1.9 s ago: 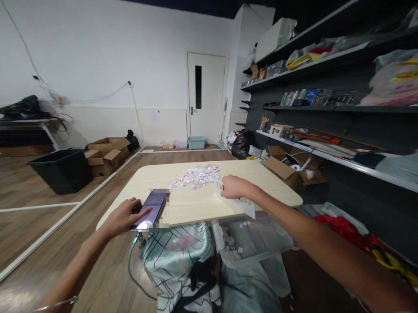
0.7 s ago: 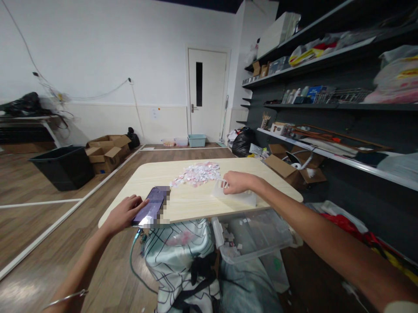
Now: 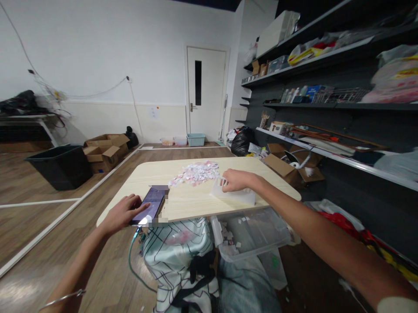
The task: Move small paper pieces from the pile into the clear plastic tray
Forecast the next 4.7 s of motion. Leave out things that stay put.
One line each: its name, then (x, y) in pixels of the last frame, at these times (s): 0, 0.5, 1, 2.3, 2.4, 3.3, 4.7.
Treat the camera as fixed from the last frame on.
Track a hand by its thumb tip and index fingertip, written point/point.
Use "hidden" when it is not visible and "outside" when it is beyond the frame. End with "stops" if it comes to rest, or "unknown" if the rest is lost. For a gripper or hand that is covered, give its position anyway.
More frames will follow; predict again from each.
clear plastic slotted tray: (233, 191) (233, 188) (233, 174) (213, 177) (207, 176) (200, 183) (203, 187)
right hand: (226, 189)/(226, 190) (224, 186)/(225, 185) (224, 176)/(223, 174) (203, 179)/(205, 177) (197, 180)/(199, 175) (199, 186)/(200, 185) (198, 188)/(200, 189)

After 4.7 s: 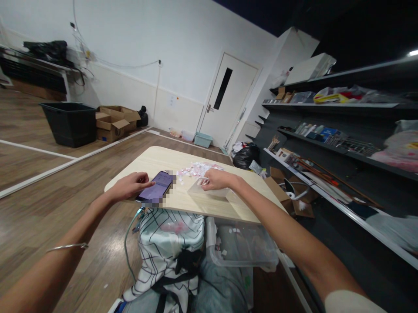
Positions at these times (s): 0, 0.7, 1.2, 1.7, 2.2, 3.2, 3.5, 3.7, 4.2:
clear plastic slotted tray: (209, 187) (202, 189) (202, 190) (203, 190) (203, 190) (198, 191) stops
right hand: (205, 187)/(205, 188) (198, 189)/(200, 189) (194, 190)/(195, 186) (195, 186)/(197, 179) (195, 186)/(198, 179) (190, 195)/(190, 190) stops

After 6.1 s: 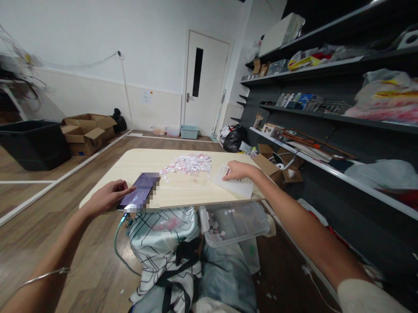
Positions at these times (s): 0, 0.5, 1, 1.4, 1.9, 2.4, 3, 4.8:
clear plastic slotted tray: (234, 181) (228, 179) (223, 182) (217, 185) (207, 188) (196, 190) (192, 188) (227, 176)
right hand: (224, 179)/(228, 174) (218, 177)/(221, 175) (212, 182)/(215, 177) (207, 186)/(211, 182) (197, 190)/(200, 185) (186, 193)/(190, 186) (181, 193)/(184, 186) (216, 177)/(220, 172)

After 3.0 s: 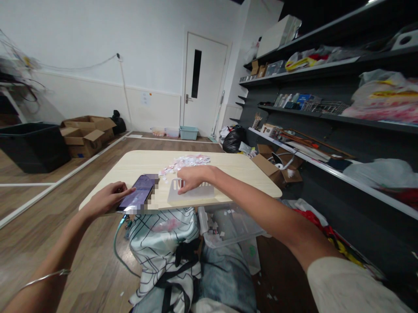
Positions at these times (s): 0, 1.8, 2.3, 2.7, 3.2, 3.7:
clear plastic slotted tray: (191, 189) (225, 177) (226, 175) (222, 182) stops
left hand: (138, 188)/(122, 198) (138, 188)/(122, 198) (138, 188)/(123, 197) (137, 188)/(123, 198) (138, 188)/(122, 198) (136, 187)/(127, 189)
right hand: (180, 195)/(183, 187) (215, 178)/(219, 173) (216, 176)/(223, 173) (213, 183)/(217, 176) (212, 184)/(220, 183) (213, 181)/(221, 179)

